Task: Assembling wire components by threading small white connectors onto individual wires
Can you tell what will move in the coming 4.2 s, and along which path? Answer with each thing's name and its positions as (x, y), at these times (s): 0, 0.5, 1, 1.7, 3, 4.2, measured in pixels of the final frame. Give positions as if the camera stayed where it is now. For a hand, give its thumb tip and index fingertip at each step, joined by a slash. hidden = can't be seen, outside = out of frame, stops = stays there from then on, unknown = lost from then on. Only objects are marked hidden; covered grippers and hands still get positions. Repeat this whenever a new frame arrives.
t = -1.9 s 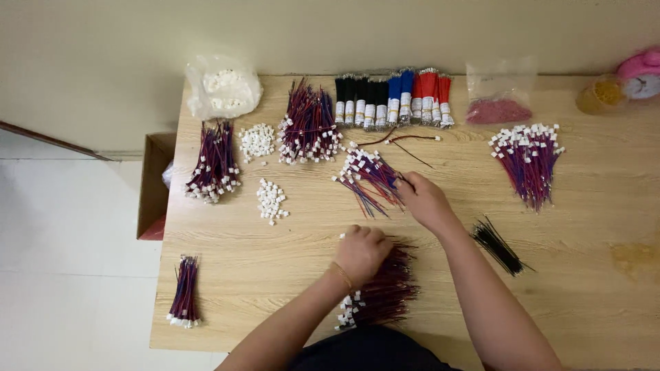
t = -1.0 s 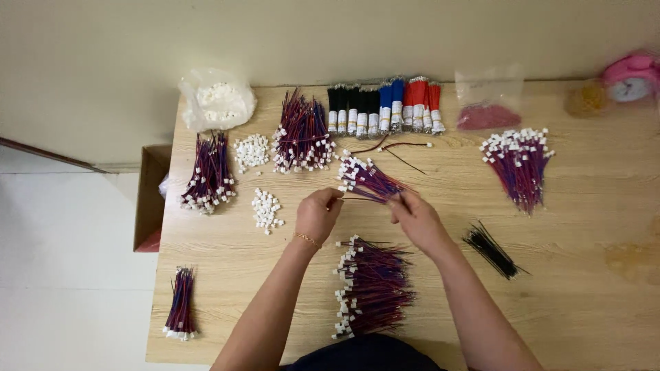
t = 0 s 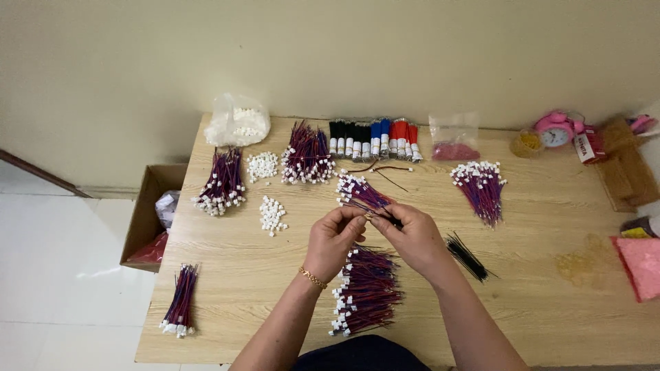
small bunch of black wires: (393, 220) (400, 224) (398, 230) (385, 233) (403, 223) (396, 229)
red and blue wires with white connector: (369, 214) (372, 221) (376, 225) (372, 237) hidden hidden
red and blue wires with white connector: hidden hidden hidden hidden (366, 208) (375, 222)
left hand: (362, 219)/(364, 214) (363, 224)/(365, 212) (367, 228)/(369, 215) (368, 239)/(369, 231) (345, 203)/(345, 197) (367, 218)/(375, 217)
right hand: (375, 220)/(375, 215) (384, 226)/(384, 216) (382, 230)/(385, 224) (375, 237)/(378, 234) (390, 220)/(389, 217) (383, 229)/(384, 227)

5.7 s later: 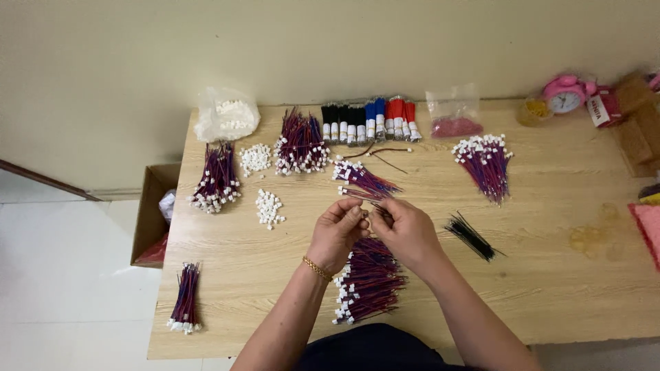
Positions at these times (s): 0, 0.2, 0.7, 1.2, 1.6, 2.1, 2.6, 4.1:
small bunch of black wires: (385, 216) (386, 213) (375, 215) (411, 187) (400, 200) (394, 208) (387, 217) (395, 214)
red and blue wires with white connector: hidden hidden hidden (360, 197) (361, 205) (358, 202) (366, 210) (374, 212)
left hand: (357, 209)/(360, 204) (359, 210)/(361, 205) (359, 217)/(361, 214) (343, 202)/(341, 196) (343, 202)/(342, 199) (343, 209)/(344, 203) (353, 212)/(359, 205) (362, 211)/(368, 207)
right hand: (371, 216)/(375, 216) (372, 214)/(377, 214) (364, 217)/(369, 217) (405, 186)/(400, 192) (386, 201)/(388, 203) (380, 210)/(378, 207) (373, 216)/(377, 214) (379, 216)/(383, 215)

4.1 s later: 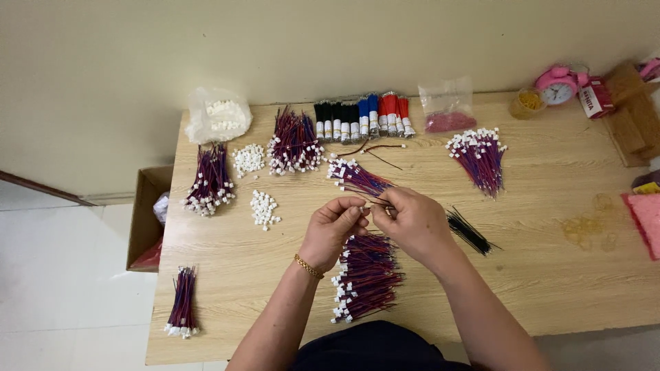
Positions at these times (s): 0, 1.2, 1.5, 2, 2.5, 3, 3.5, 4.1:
small bunch of black wires: (390, 209) (380, 211) (380, 206) (403, 204) (397, 198) (386, 208) (386, 212) (384, 214)
red and blue wires with white connector: (369, 208) (367, 214) stops
red and blue wires with white connector: hidden hidden hidden (359, 198) (364, 186) (362, 204) (363, 209) (363, 212)
left hand: (357, 208)/(363, 203) (360, 214)/(366, 211) (356, 221)/(357, 218) (346, 195)/(342, 190) (350, 185)/(348, 181) (352, 205)/(353, 196) (350, 208)/(355, 199) (353, 208)/(359, 201)
right hand: (374, 211)/(378, 211) (366, 215)/(377, 216) (375, 212)/(376, 218) (391, 203)/(391, 204) (381, 200)/(381, 198) (368, 206)/(372, 203) (366, 212)/(372, 209) (368, 211)/(373, 212)

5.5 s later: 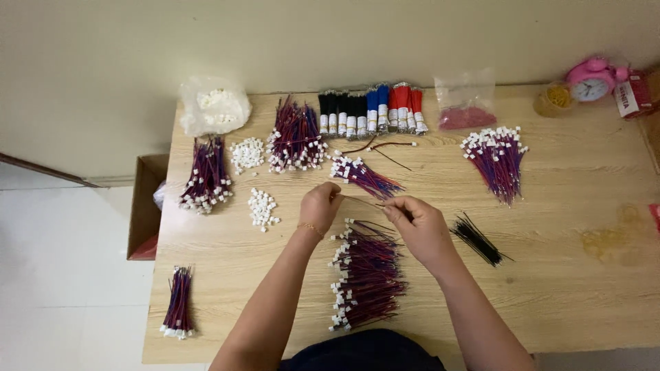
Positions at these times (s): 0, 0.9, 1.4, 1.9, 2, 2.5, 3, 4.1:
small bunch of black wires: (405, 213) (392, 242) hidden hidden hidden hidden hidden hidden
bunch of black wires: hidden hidden hidden hidden hidden hidden (465, 231) (503, 210)
red and blue wires with white connector: (360, 201) (366, 229) (367, 227) stops
left hand: (343, 199)/(340, 192) (353, 226)/(359, 218) (355, 224)/(361, 216) (358, 225)/(362, 217) (359, 224)/(364, 217) (364, 223)/(368, 217) (349, 229)/(354, 225) (310, 228)/(313, 219)
right hand: (388, 209)/(385, 204) (371, 239)/(373, 239) (375, 235)/(379, 237) (379, 234)/(382, 233) (378, 235)/(380, 236) (373, 228)/(380, 227) (456, 241)/(468, 228) (509, 217)/(506, 213)

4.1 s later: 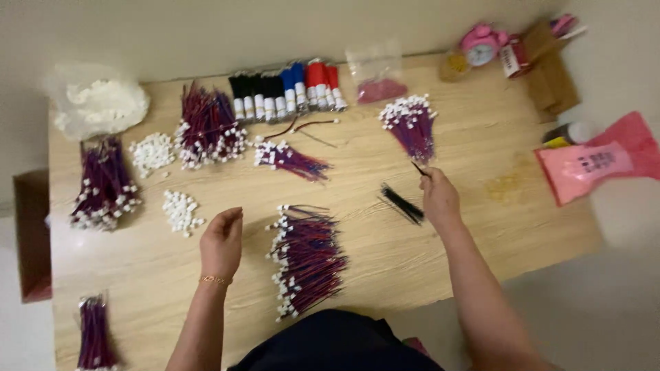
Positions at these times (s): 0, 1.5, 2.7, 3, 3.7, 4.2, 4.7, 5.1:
bunch of black wires: (422, 172) (316, 207) (336, 191) (343, 190) (331, 181) (312, 210) (306, 215) (307, 213)
red and blue wires with white connector: hidden hidden hidden (294, 150) (286, 174) (276, 220) stops
left hand: (239, 222)/(240, 212) (306, 207)/(307, 204) (276, 161)/(275, 157) (287, 148)/(285, 139) (280, 182)/(275, 170) (284, 211)/(274, 199) stops
right hand: (427, 177)/(425, 174) (318, 209)/(316, 214) (326, 191)/(325, 194) (334, 188)/(332, 192) (313, 183)/(314, 179) (295, 213)/(299, 206) (287, 222)/(294, 217) (288, 218)/(294, 216)

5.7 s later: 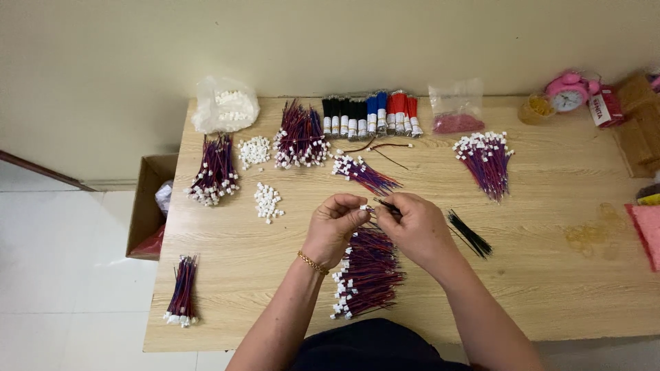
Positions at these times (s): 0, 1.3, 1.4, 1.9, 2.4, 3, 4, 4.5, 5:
bunch of black wires: (392, 209) (394, 198) (408, 192) (413, 193) (413, 187) (394, 206) stops
red and blue wires with white connector: hidden hidden hidden (365, 174) (367, 174) (370, 200) (369, 207) (370, 208) (373, 211)
left hand: (366, 213)/(358, 202) (362, 217)/(357, 207) (358, 221)/(354, 211) (352, 164)/(355, 156) (355, 164)/(357, 158) (365, 198)/(367, 194) (362, 203)/(368, 203) stops
right hand: (380, 211)/(382, 210) (384, 200)/(382, 205) (397, 193)/(395, 198) (404, 189)/(403, 192) (401, 184)/(400, 184) (379, 205)/(376, 204) (378, 208)/(377, 202) (377, 211)/(377, 209) (378, 211)/(382, 207)

